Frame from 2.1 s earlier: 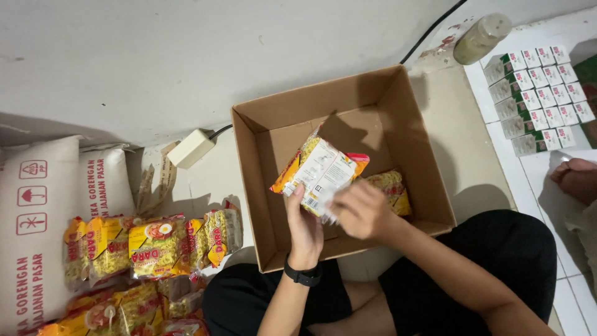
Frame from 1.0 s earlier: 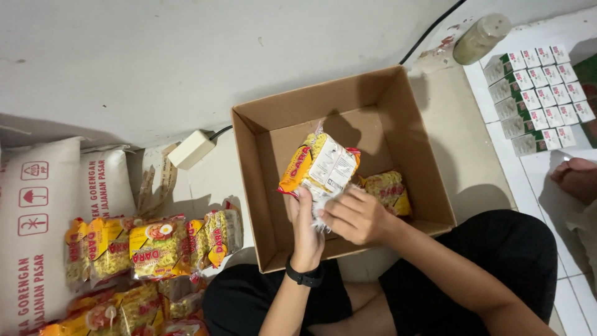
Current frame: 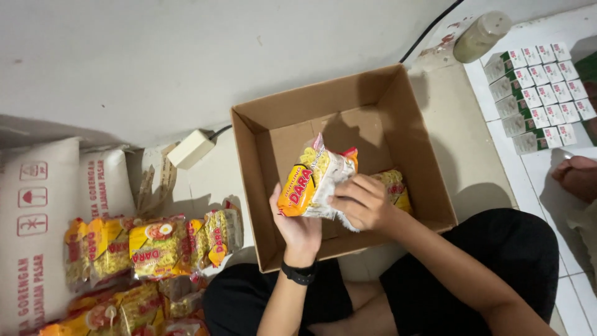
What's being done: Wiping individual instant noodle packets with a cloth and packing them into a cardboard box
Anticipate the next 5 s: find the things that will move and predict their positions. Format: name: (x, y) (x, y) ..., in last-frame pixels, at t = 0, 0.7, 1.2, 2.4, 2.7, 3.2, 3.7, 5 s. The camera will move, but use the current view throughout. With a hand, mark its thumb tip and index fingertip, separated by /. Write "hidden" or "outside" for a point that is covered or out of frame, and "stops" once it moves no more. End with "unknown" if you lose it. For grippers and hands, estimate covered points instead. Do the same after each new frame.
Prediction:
yellow instant noodle packet: (315, 181) (330, 188) (310, 179) (311, 182) (308, 182) (312, 185) (311, 185) (307, 188)
white cloth: (341, 211) (360, 209) (348, 203) (350, 213) (349, 209) (359, 200) (352, 214) (356, 203)
left hand: (272, 185)/(294, 174) (317, 200)/(327, 185) (309, 185)/(307, 170) (327, 185)/(298, 171) (329, 186)/(297, 172) (334, 190)/(302, 174) (331, 186)/(288, 167) (319, 192)/(287, 172)
right hand: (343, 199)/(330, 199) (361, 198)/(343, 194) (353, 191)/(342, 187) (354, 193)/(350, 189) (352, 187)/(354, 184) (360, 181)/(360, 180) (355, 193)/(354, 191) (358, 193)/(350, 191)

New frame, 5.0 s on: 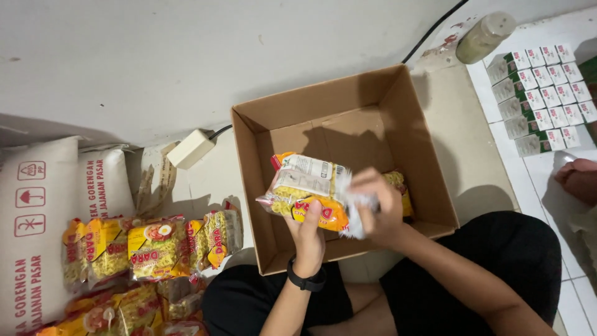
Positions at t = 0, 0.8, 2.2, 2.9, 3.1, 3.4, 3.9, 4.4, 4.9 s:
white cloth: (356, 206) (353, 193) (347, 207) (360, 190) (356, 201) (351, 208) (355, 199) (357, 195) (357, 213)
left hand: (319, 195)/(286, 175) (300, 199)/(290, 184) (303, 195)/(295, 182) (324, 199)/(289, 174) (324, 196)/(290, 169) (320, 196)/(285, 167) (319, 202)/(287, 174) (315, 198)/(283, 170) (316, 198)/(284, 169)
right hand: (358, 196)/(350, 194) (353, 178)/(348, 177) (355, 195)/(347, 197) (362, 185)/(358, 181) (360, 196)/(355, 190) (355, 217)/(354, 210) (356, 195)/(353, 189) (359, 192)/(354, 187) (355, 214)/(353, 207)

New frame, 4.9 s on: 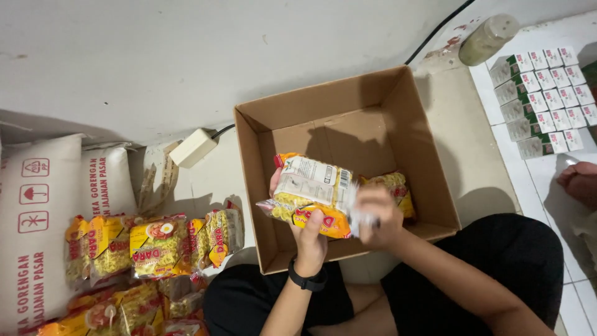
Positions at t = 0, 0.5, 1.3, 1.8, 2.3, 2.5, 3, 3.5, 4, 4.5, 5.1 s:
yellow instant noodle packet: (311, 194) (306, 192) (322, 190) (325, 176) (334, 192) (336, 193) (340, 199) (341, 202) (341, 196) stops
white cloth: (359, 213) (347, 224) (369, 206) (371, 206) (363, 209) (367, 191) (378, 191) (369, 213) (364, 225) (371, 200) (370, 214)
left hand: (319, 198)/(287, 168) (307, 193)/(286, 169) (311, 201)/(291, 178) (305, 185)/(317, 175) (313, 187)/(328, 184) (315, 187)/(327, 185) (320, 186)/(334, 188) (320, 187)/(336, 189) (318, 187)/(333, 188) (318, 189)/(333, 188) (322, 187)/(340, 190)
right hand: (358, 215)/(356, 207) (359, 245)/(345, 230) (357, 164)/(354, 162) (363, 174)/(364, 171) (373, 216)/(358, 202) (369, 185)/(359, 185) (375, 185)/(364, 182) (372, 205)/(356, 202) (369, 210)/(348, 215) (371, 193)/(357, 193) (366, 199)/(354, 200)

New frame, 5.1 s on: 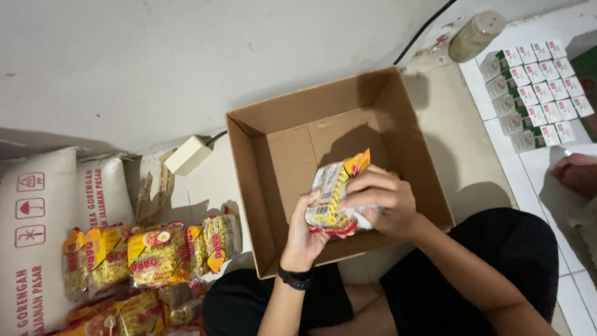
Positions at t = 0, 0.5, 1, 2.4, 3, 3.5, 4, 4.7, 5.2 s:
yellow instant noodle packet: (335, 197) (337, 199) (338, 202) (334, 200) (337, 203) (336, 202) (342, 211) (328, 189) (313, 181)
white cloth: (362, 214) (361, 205) (367, 184) (366, 180) (369, 188) (366, 187) (379, 169) (368, 197) (340, 205)
left hand: (315, 188)/(334, 191) (318, 190)/(335, 193) (319, 188)/(338, 191) (315, 188)/(329, 186) (320, 185)/(329, 174) (319, 192)/(326, 170) (324, 209)/(325, 169) (312, 186)/(296, 165) (307, 187)/(303, 189)
right hand: (357, 199)/(345, 200) (361, 199)/(347, 195) (367, 184)/(354, 182) (354, 179)/(359, 179) (366, 184)/(364, 183) (361, 179)/(364, 180) (383, 163)/(379, 171) (359, 163)/(360, 171) (342, 214)/(335, 203)

